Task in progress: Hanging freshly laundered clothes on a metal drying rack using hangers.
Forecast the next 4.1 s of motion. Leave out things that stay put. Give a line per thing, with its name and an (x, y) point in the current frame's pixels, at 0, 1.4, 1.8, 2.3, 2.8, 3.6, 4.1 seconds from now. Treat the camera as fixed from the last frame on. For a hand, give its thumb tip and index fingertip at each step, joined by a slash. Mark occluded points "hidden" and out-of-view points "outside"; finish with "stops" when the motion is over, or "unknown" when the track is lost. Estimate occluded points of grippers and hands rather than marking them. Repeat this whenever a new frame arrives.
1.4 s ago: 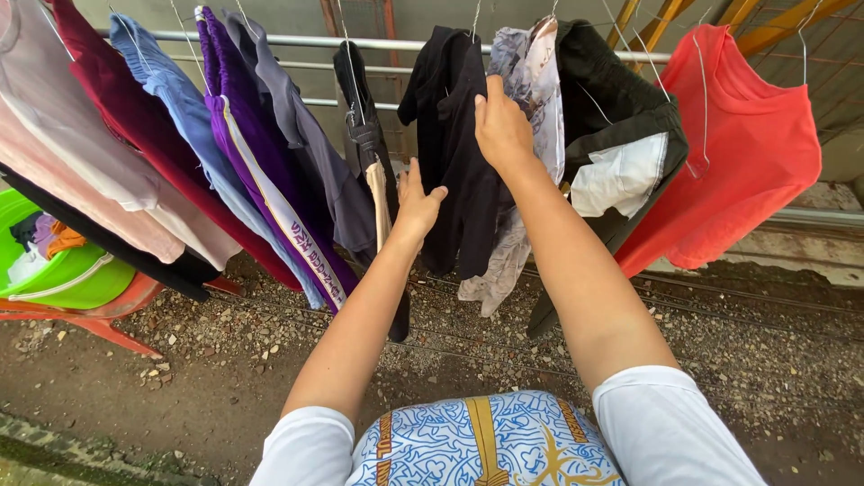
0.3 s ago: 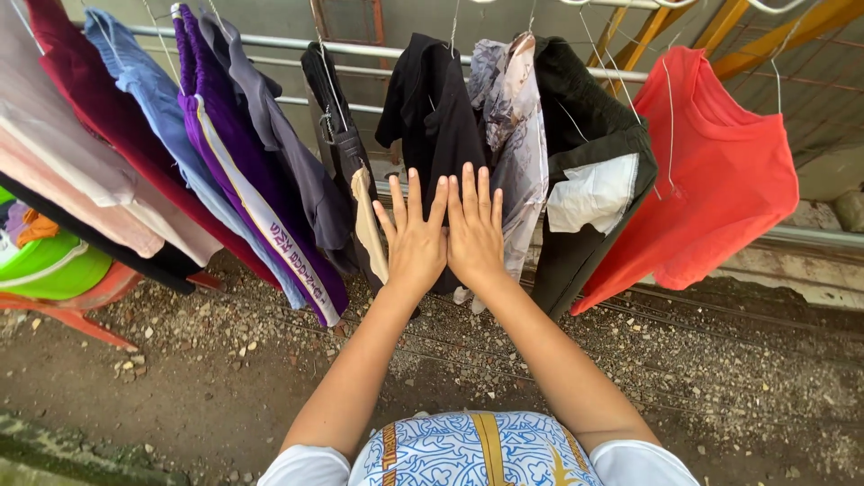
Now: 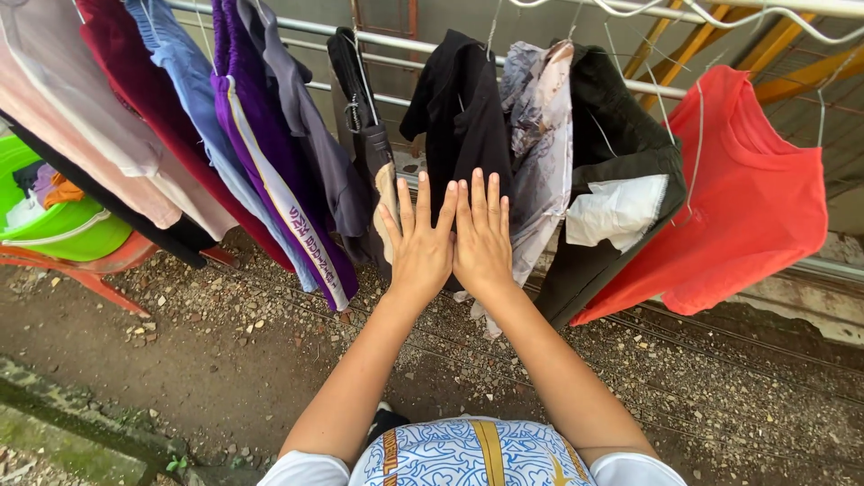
left hand: (448, 231)/(452, 185) (170, 149)/(149, 92) (82, 128)/(60, 75) (22, 117)/outside outside outside outside
right hand: (455, 231)/(463, 180) (182, 153)/(168, 94) (94, 135)/(76, 74) (35, 119)/(25, 62) outside outside outside

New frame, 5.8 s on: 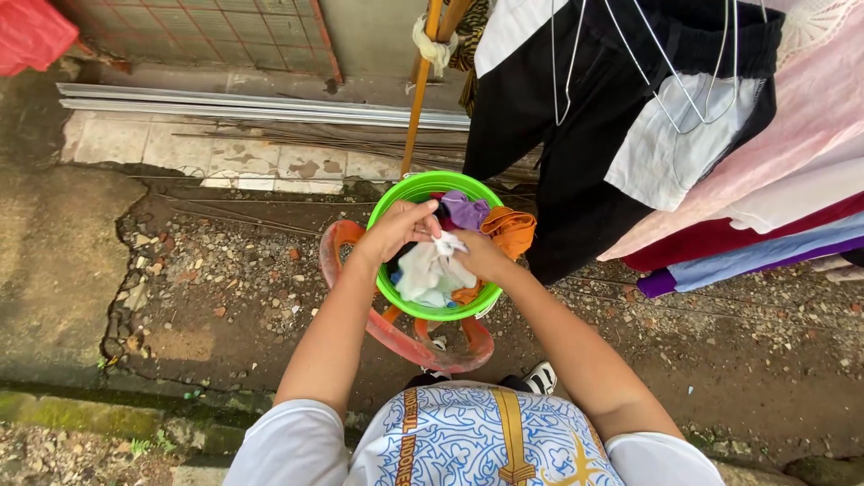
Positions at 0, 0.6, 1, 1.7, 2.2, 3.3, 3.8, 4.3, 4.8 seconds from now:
white ribbed shirt: (429, 269) (469, 226) (462, 257) (516, 265) (480, 231) (591, 257) (572, 245) (563, 233) (658, 217)
wire hanger: (664, 65) (664, 65) (664, 65) (664, 65) (664, 65) (664, 65) (707, 9) (668, 100) outside
left hand: (431, 203)/(432, 227) (431, 212)/(437, 212) (454, 193)/(460, 198) (520, 208)/(513, 177) (447, 139)/(439, 119) (569, 132)/(567, 131) (575, 137)/(567, 134) (582, 118)/(577, 109) (720, 105)/(703, 99)
right hand: (451, 257)/(445, 231) (531, 175)/(522, 158) (477, 244)/(480, 213) (510, 186)/(501, 187) (546, 191)/(542, 187) (632, 121)/(641, 76) (668, 26)/(649, 17) (708, 127)/(715, 93) outside

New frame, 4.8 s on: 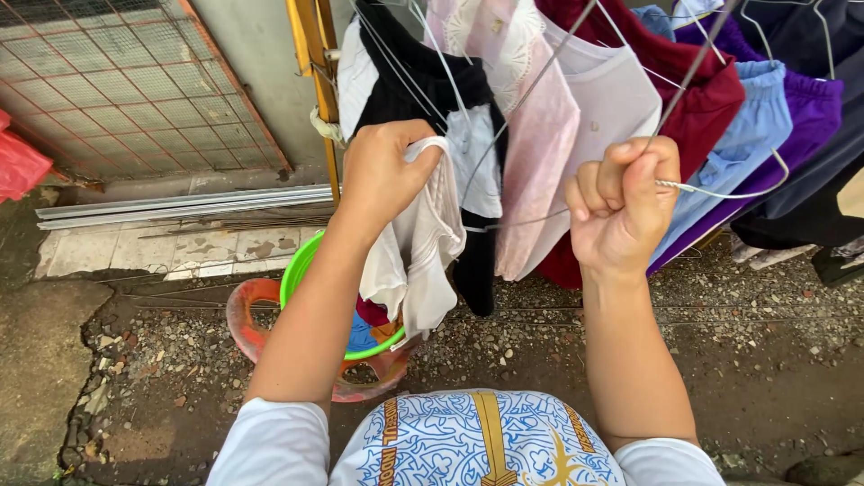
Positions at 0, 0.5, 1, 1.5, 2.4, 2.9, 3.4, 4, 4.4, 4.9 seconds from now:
white ribbed shirt: (419, 243) (533, 225) (554, 255) (564, 268) (724, 272) (815, 229) outside outside outside outside
wire hanger: (594, 142) (623, 174) (623, 187) (563, 195) (775, 165) outside outside outside outside outside
black shorts with beige pocket: (823, 209) (823, 209) (823, 209) (823, 209) (823, 209) (823, 209) (823, 209) outside outside outside
left hand: (436, 145)/(434, 141) (541, 123)/(549, 114) (534, 186)/(545, 173) (485, 192)/(498, 181) (688, 172)/(712, 160) (773, 148)/(782, 138) outside outside outside outside
right hand: (651, 157)/(617, 164) (641, 177)/(623, 180) (617, 199)/(612, 197) (619, 215)/(598, 200) outside/(849, 191) outside outside outside outside outside

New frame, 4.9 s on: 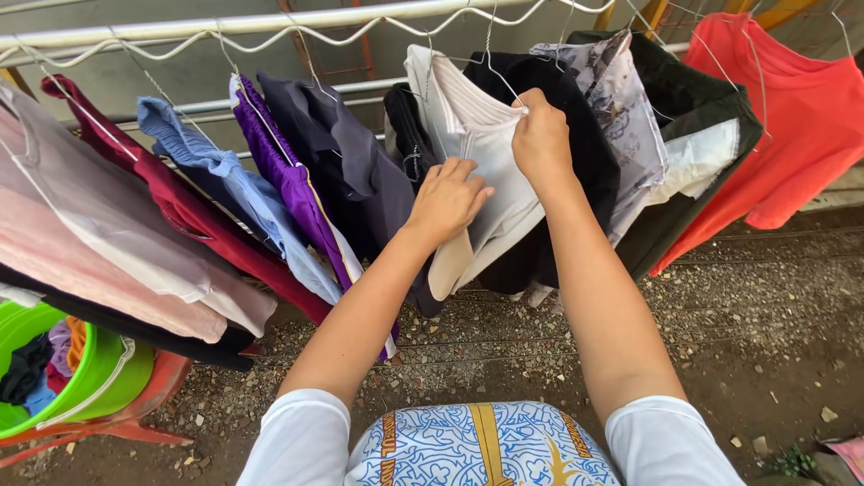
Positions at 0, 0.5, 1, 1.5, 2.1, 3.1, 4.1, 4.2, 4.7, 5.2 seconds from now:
white ribbed shirt: (479, 155) (479, 148) (507, 151) stops
black shorts with beige pocket: (435, 216) (453, 216) (463, 223) (459, 223) (533, 291) stops
left hand: (490, 193)/(477, 187) (489, 192)/(480, 181) (457, 179)/(459, 153) (435, 176)/(431, 138) (423, 203)/(417, 153) (160, 291)/(171, 275) outside outside outside outside
right hand: (527, 114)/(519, 103) (507, 118)/(501, 105) (466, 148)/(467, 136) (455, 151)/(444, 134) (430, 197)/(427, 148) (163, 336)/(145, 286) outside outside outside outside

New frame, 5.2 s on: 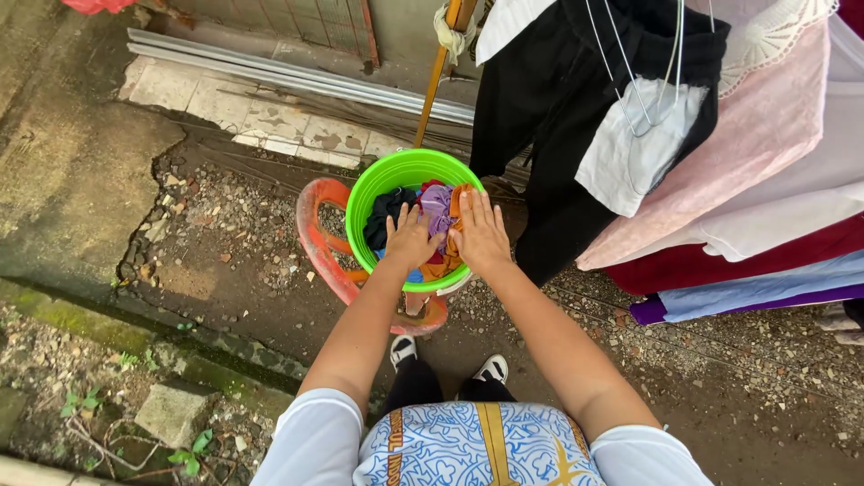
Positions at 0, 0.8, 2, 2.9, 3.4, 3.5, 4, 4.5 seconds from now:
blue long-sleeved shirt: (409, 273) (422, 252) (455, 175) (499, 183) (581, 209) (603, 194) (681, 230) (625, 267)
left hand: (440, 238)/(427, 214) (400, 258)/(409, 251) (420, 182)/(426, 183) (455, 143)/(450, 60) (514, 78)/(493, 56) (538, 87)/(556, 24) (751, 157)/(743, 159) (658, 143)/(659, 144)
right hand: (452, 231)/(466, 191) (457, 222)/(472, 197) (497, 118)/(498, 112) (605, 139)/(608, 94) outside outside outside (851, 304)/(850, 298)

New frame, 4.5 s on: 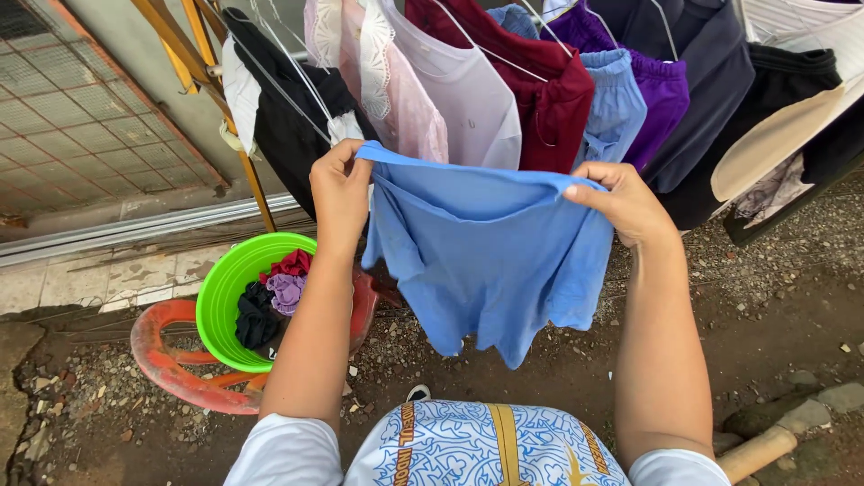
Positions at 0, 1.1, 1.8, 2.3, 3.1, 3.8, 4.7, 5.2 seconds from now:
blue long-sleeved shirt: (479, 250) (385, 262) (388, 257) (386, 262) (409, 266) (479, 270) (459, 254) (462, 248)
wire hanger: hidden (368, 76) (367, 83) (401, 62) (470, 180) (561, 153) (475, 198) (469, 193)
left hand: (367, 152)/(373, 153) (366, 172)/(366, 186) (375, 178)/(374, 185) (378, 177)/(377, 190) (405, 174)/(402, 178) (478, 198)/(470, 189) (360, 201)/(353, 193) (361, 184)/(357, 178)
right hand: (566, 202)/(566, 198) (394, 84)/(386, 66) (379, 80)/(370, 85) (398, 64)/(389, 35) (489, 166)/(480, 170) (620, 182)/(607, 179) (508, 199)/(501, 201) (478, 197)/(468, 197)

